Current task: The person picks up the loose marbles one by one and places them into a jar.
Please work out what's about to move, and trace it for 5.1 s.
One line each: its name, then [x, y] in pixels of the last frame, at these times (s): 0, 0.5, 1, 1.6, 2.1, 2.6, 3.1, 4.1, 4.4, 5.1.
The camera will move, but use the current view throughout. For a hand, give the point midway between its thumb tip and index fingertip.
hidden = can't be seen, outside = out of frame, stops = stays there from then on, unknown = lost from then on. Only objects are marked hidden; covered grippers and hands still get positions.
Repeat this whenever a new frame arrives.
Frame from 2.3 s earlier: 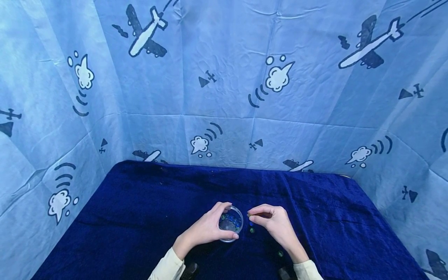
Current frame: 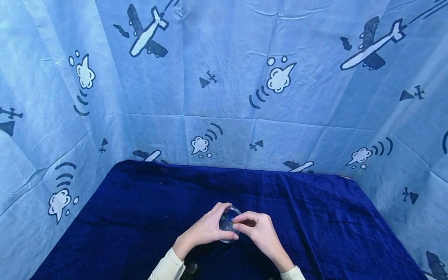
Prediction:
yellow-green glass marble: [233, 223] [232, 224] [233, 224] [220, 225] stops
right hand: [241, 223] [240, 223] [240, 223] [240, 222] [241, 220] [242, 215] [250, 210] [261, 215] [262, 216] [264, 218]

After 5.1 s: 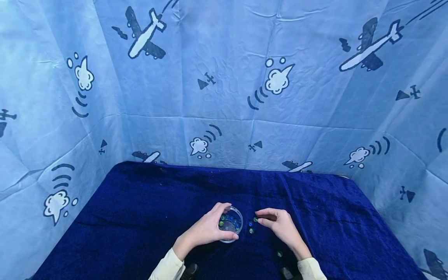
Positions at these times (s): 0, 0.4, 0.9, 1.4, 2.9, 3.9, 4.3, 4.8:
green glass marble: [255, 219] [255, 219] [259, 226] [259, 224] [240, 219] [235, 222] [222, 221] [222, 221]
right hand: [265, 216] [263, 218] [265, 225] [267, 223] [249, 217] [244, 220] [249, 216] [252, 214]

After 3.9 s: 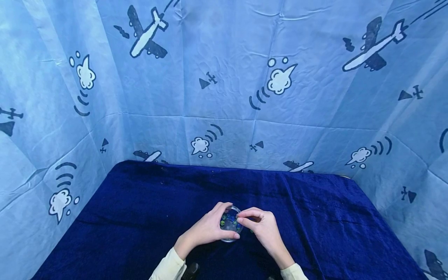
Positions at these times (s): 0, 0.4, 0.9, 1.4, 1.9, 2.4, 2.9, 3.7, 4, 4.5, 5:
green glass marble: [237, 219] [224, 218] stops
green glass marble: [252, 229] [252, 229] [252, 229] [252, 229] [252, 229] [252, 229] [255, 236] [248, 218] [245, 216] [236, 219] [235, 219]
right hand: [246, 216] [251, 212] [255, 210] [260, 216] [263, 224] [262, 230] [262, 237] [256, 217] [253, 215] [245, 217] [244, 218]

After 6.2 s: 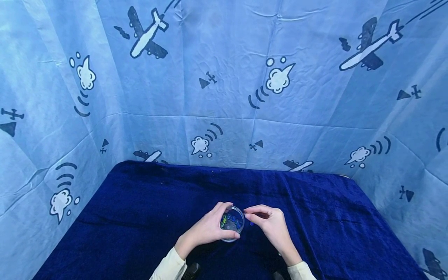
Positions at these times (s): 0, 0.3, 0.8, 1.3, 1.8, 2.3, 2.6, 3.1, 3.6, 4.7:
green glass marble: [280, 254] [280, 254] [280, 254] [280, 254] [280, 254] [280, 255] [275, 241] [260, 219] [241, 214] [233, 214]
right hand: [254, 212] [260, 210] [271, 209] [283, 227] [289, 252] [287, 255] [282, 240] [267, 218] [249, 213] [242, 213]

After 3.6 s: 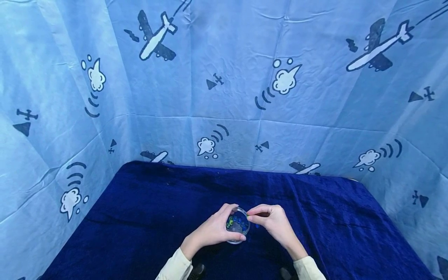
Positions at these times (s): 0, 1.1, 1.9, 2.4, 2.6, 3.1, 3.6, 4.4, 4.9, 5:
blue glass marble: [257, 226] [257, 226] [257, 226] [257, 226] [257, 226] [257, 226] [257, 226] [255, 214] [251, 212] [251, 212]
right hand: [255, 215] [247, 214] [254, 210] [261, 211] [262, 213] [262, 221] [264, 227] [264, 213] [260, 210] [259, 210]

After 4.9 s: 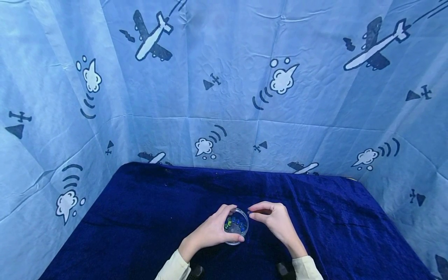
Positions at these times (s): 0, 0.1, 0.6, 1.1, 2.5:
blue glass marble: [249, 213] [249, 213] [242, 214] [239, 216] [237, 218]
right hand: [258, 211] [257, 210] [251, 213] [248, 215] [246, 217]

